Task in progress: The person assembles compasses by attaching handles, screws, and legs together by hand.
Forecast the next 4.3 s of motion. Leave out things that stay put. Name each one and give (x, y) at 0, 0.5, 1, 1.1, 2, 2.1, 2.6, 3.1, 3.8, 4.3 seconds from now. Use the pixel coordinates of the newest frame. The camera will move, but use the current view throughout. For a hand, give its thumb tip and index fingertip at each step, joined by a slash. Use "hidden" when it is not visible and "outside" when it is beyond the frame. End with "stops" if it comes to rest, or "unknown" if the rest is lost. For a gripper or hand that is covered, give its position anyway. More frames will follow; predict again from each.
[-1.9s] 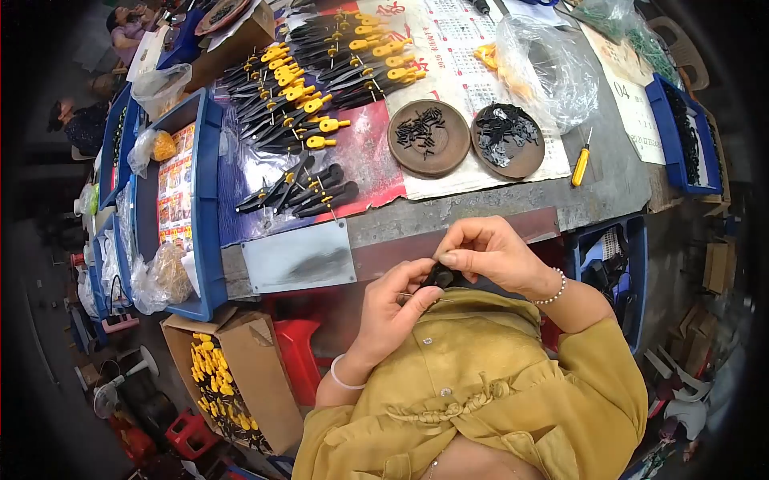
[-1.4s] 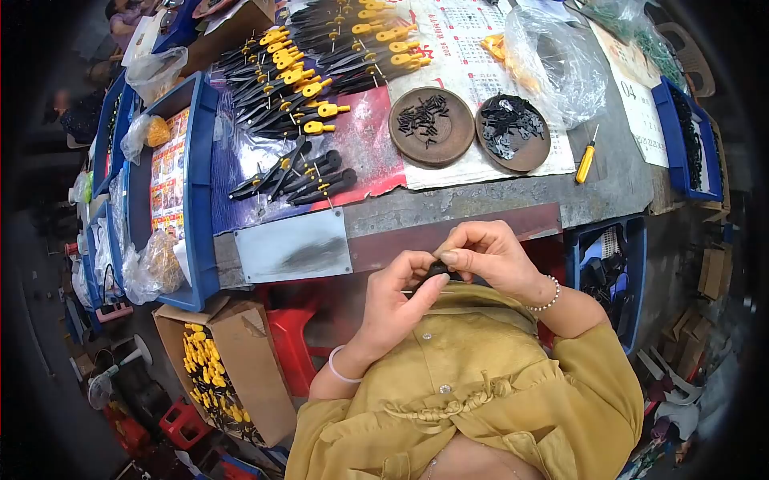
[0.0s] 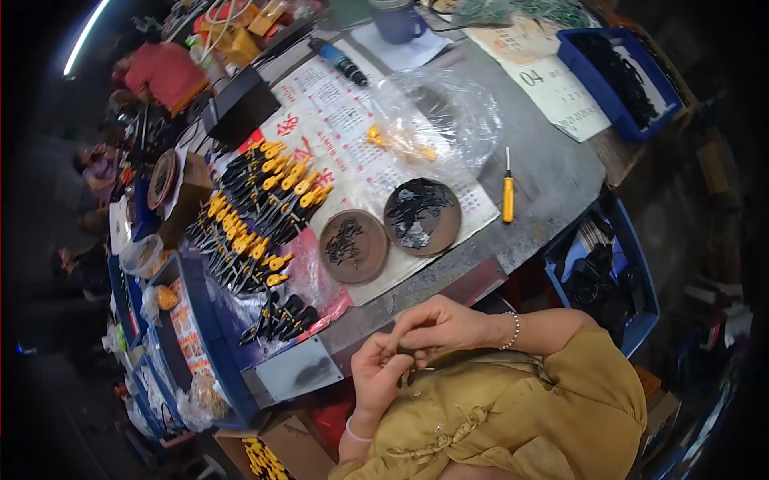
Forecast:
black compass legs: (406, 364) (411, 365) (399, 366) (402, 369) (411, 351) (409, 348) (409, 355) (410, 363) (395, 371) (389, 377)
left hand: (408, 356)/(406, 345) (417, 340)/(416, 326) (407, 349)/(404, 340) (412, 354)/(407, 344) (426, 360)/(418, 326) (428, 356)/(419, 323) (418, 344)/(417, 337) (406, 342)/(403, 339) (389, 351)/(392, 345) (385, 359)/(383, 351)
right hand: (404, 345)/(394, 350) (408, 325)/(405, 330) (404, 340)/(397, 341) (406, 344)/(399, 345) (416, 321)/(412, 324) (415, 318)/(412, 320) (416, 331)/(411, 335) (428, 155)/(423, 144) (424, 140)/(427, 133) (422, 129)/(425, 125)

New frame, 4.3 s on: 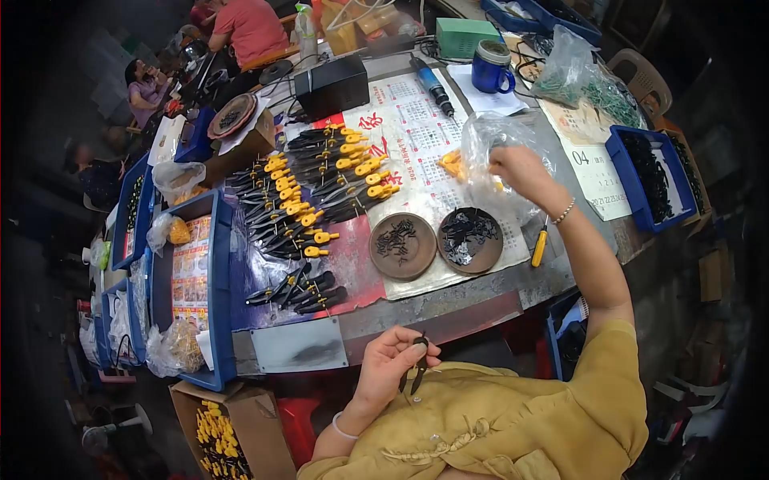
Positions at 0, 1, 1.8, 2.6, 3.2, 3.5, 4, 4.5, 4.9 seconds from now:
black compass legs: (418, 365) (414, 360) (417, 368) (406, 370) (386, 369) (375, 367) (374, 359) (380, 350) (391, 362)
yellow compass handle: hidden (430, 314) (420, 334) (409, 332) (385, 332) (374, 331) (372, 323) (392, 326) (396, 327)
left hand: (420, 346)/(420, 339) (418, 347)/(422, 338) (424, 348)/(412, 314) (411, 345)/(399, 313) (387, 346)/(389, 330) (376, 346)/(376, 337) (376, 339)/(375, 328) (392, 344)/(384, 329) (398, 341)/(402, 328)
right hand: (495, 169)/(498, 167) (433, 301)/(441, 301) (414, 318)/(435, 322) (403, 314)/(418, 318) (408, 244)/(409, 240) (407, 246)/(409, 241) (386, 338)/(384, 330) (392, 338)/(397, 323) (398, 312)/(397, 314)

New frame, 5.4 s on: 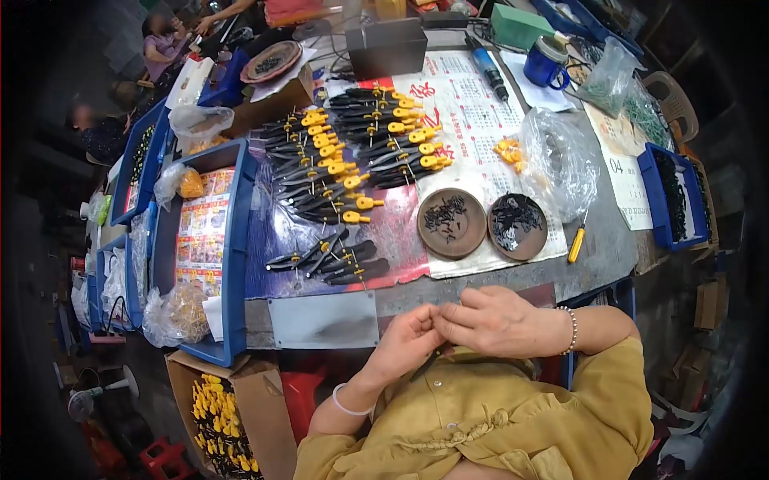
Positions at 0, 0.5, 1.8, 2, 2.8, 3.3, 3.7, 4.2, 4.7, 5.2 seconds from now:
black compass legs: (442, 348) (393, 140) (382, 145) (382, 145) hidden hidden hidden hidden hidden hidden
black compass legs: (326, 252) (326, 252) (337, 234) (337, 236) (378, 315) (427, 321) (448, 331) (440, 335) (455, 333) (450, 329)
yellow compass handle: (443, 214) (430, 136) (414, 137) (414, 137) hidden hidden hidden hidden hidden hidden
small black metal clip: hidden hidden hidden hidden hidden hidden hidden hidden (493, 294) (462, 304)
left hand: (445, 323)/(450, 319) (352, 313)/(332, 280) (337, 244)/(334, 222) (337, 246)/(335, 223) (367, 310)/(367, 280) (434, 309)/(428, 295) (463, 314)/(463, 303) (446, 322)/(450, 304) (457, 330)/(461, 309) (460, 336)/(459, 311)
right hand: (468, 336)/(454, 325) (428, 146)/(427, 131) (472, 283)/(466, 267) (469, 292)/(463, 277) (386, 337)/(374, 329) (480, 320)/(474, 303) (534, 228)/(538, 223) (527, 232)/(534, 227) (499, 285)/(489, 283) (472, 303)/(465, 306)

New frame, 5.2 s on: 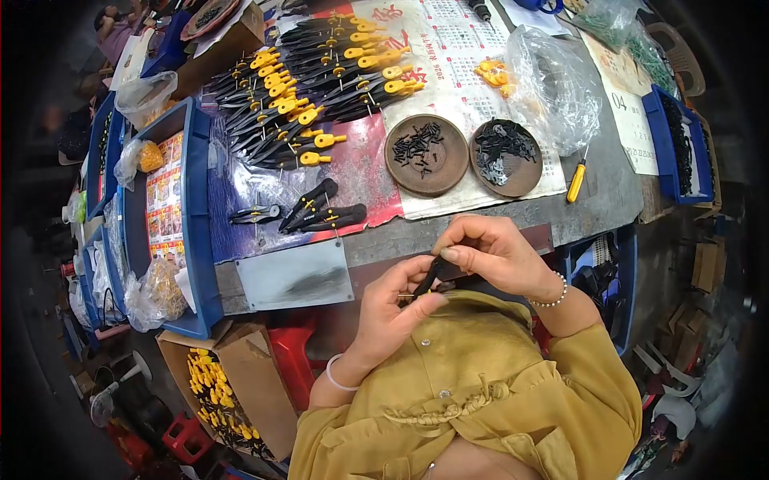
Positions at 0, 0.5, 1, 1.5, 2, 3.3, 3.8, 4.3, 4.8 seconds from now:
black compass legs: (427, 283) (425, 285) (439, 291) (458, 286) (465, 284) (448, 295) (431, 308) (435, 304) (431, 321)
yellow compass handle: (548, 108) (548, 108) (548, 108) (548, 108) (548, 108) (487, 225) (452, 257) (448, 263) (436, 268)
left hand: (438, 292)/(436, 262) (437, 281)/(430, 268) (447, 276)/(446, 268) (466, 276)/(467, 262) (465, 268)/(462, 258) (456, 274)/(454, 262) (439, 284)/(439, 274) (445, 282)/(416, 234) (433, 290)/(418, 244)
right hand: (449, 254)/(441, 257) (440, 266)/(430, 268) (454, 262)/(441, 269) (474, 256)/(458, 256) (513, 239)/(500, 227) (498, 197)/(476, 205) (464, 235)/(444, 240) (458, 250)/(442, 255) (444, 241)/(432, 250)

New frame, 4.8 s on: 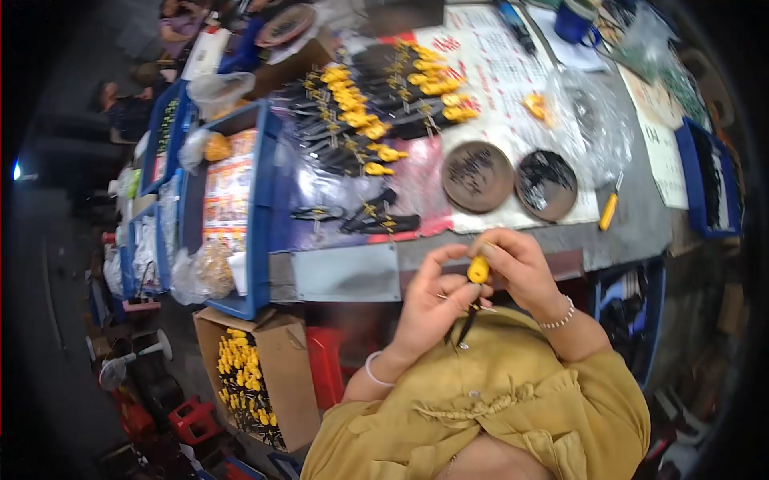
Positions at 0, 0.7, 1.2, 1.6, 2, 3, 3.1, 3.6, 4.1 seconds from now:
black compass legs: (469, 317) (467, 312) (449, 310) (442, 310) (450, 305) (461, 289) (467, 283) (465, 307) (440, 307)
yellow compass handle: (478, 270) (474, 264) (456, 264) (449, 267) (457, 259) (478, 259) (485, 259) (481, 270) (461, 257)
left hand: (474, 289)/(465, 250) (475, 278)/(465, 244) (457, 281)/(459, 265) (451, 283)/(453, 264) (459, 274)/(460, 259) (468, 281)/(467, 260) (474, 283)/(473, 261) (479, 285)/(483, 271) (454, 280)/(458, 275)
right hand: (487, 247)/(477, 255) (483, 242)/(470, 253) (489, 177)/(490, 173) (492, 179)/(491, 176) (494, 241)/(492, 236) (478, 278)/(487, 269) (480, 277)/(490, 253) (485, 264)/(480, 264) (471, 299)/(443, 278)

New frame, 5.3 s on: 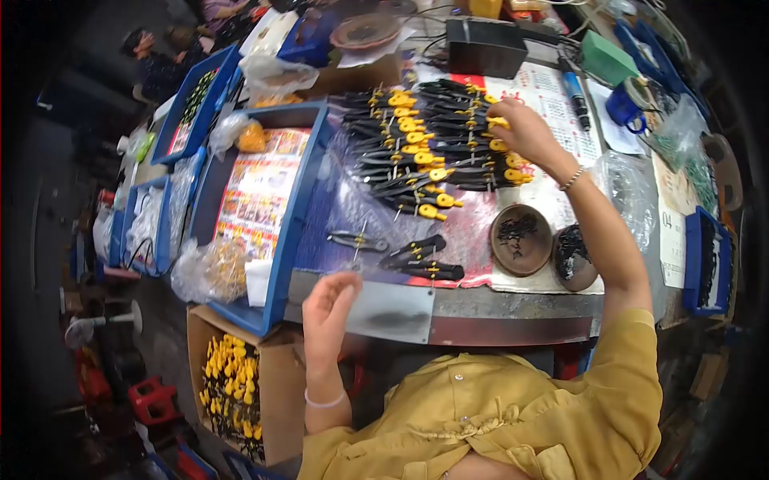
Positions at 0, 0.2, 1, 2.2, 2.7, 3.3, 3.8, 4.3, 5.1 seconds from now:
black compass legs: (460, 127) (465, 150) hidden hidden hidden hidden hidden hidden hidden
black compass legs: (359, 241) (359, 241) (454, 337) (479, 359) (499, 353) (510, 353) (516, 349) (518, 358) (514, 353)
yellow compass handle: (497, 122) (501, 148) hidden hidden hidden hidden hidden hidden hidden
left hand: (351, 290)/(354, 279) (352, 261)/(354, 242) (463, 334)/(467, 312) (520, 348)/(522, 333) (532, 343)/(535, 327) (544, 343)/(545, 328) (544, 345)/(543, 331) (549, 344)/(551, 337) (552, 338)/(554, 333)
right hand: (496, 129)/(494, 117) (504, 160)/(501, 146) (479, 369)/(474, 350) (581, 263)/(586, 263) (611, 264)/(607, 254) (574, 314)/(567, 314) (565, 324)/(559, 326) (568, 323)/(563, 326) (565, 328)/(559, 331)

